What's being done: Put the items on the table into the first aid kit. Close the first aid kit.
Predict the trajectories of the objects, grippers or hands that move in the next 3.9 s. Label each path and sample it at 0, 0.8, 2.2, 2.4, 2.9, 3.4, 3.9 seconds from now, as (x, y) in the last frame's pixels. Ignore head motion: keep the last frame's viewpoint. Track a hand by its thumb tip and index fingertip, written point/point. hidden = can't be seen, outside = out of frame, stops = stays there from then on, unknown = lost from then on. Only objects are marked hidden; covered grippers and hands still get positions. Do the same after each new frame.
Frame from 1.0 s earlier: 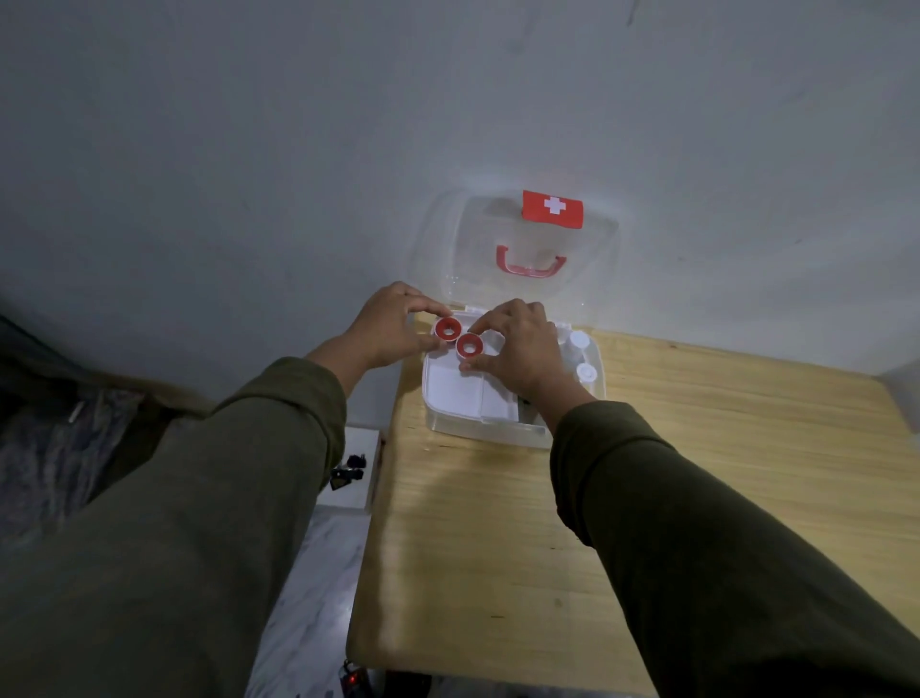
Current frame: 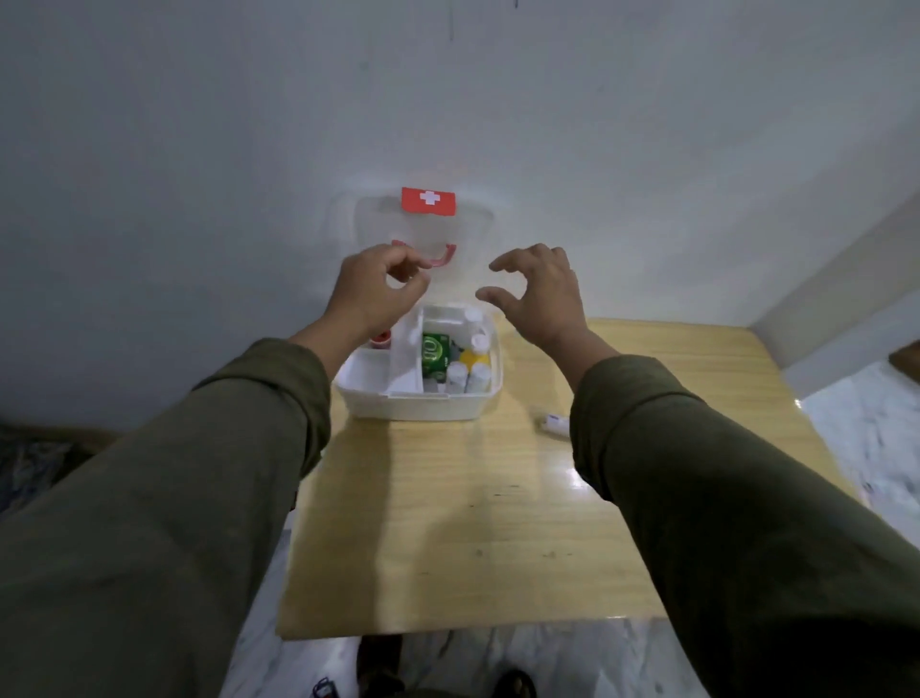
short white bandage roll: (555, 426) (555, 426) (365, 347) (352, 357) (356, 367) stops
long white bandage roll: hidden (676, 474) (462, 338) (415, 341) (400, 351) stops
left hand: (426, 275)/(430, 266) (613, 429)/(558, 397) (385, 376)/(362, 289) (363, 387)/(349, 297) (355, 388)/(355, 309) (357, 308)/(323, 231) (395, 263)/(342, 188)
right hand: (479, 287)/(494, 268) (672, 494)/(657, 444) (443, 327)/(458, 284) (398, 327)/(419, 287) (387, 333)/(412, 304) (412, 269)/(444, 219) (413, 206)/(453, 186)

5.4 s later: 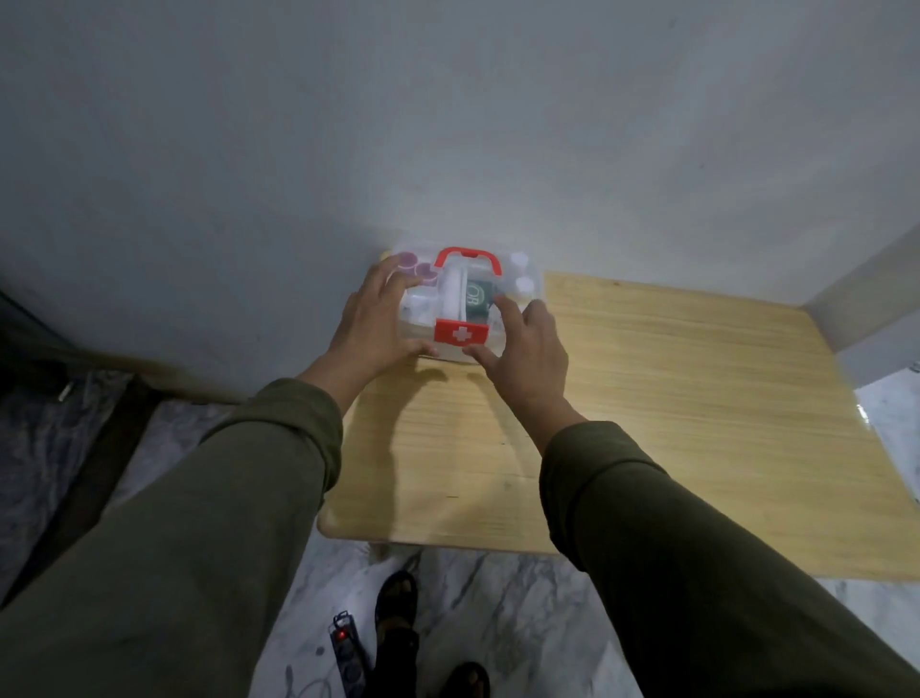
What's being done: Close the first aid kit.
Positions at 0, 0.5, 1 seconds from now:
clear first aid kit lid with red handle and latch: (464, 285) (465, 271) (465, 251)
left hand: (442, 347)/(420, 271) (448, 313)/(427, 237) (449, 284)/(431, 212)
right hand: (466, 342)/(498, 295) (463, 311)/(488, 256) (462, 286)/(488, 232)

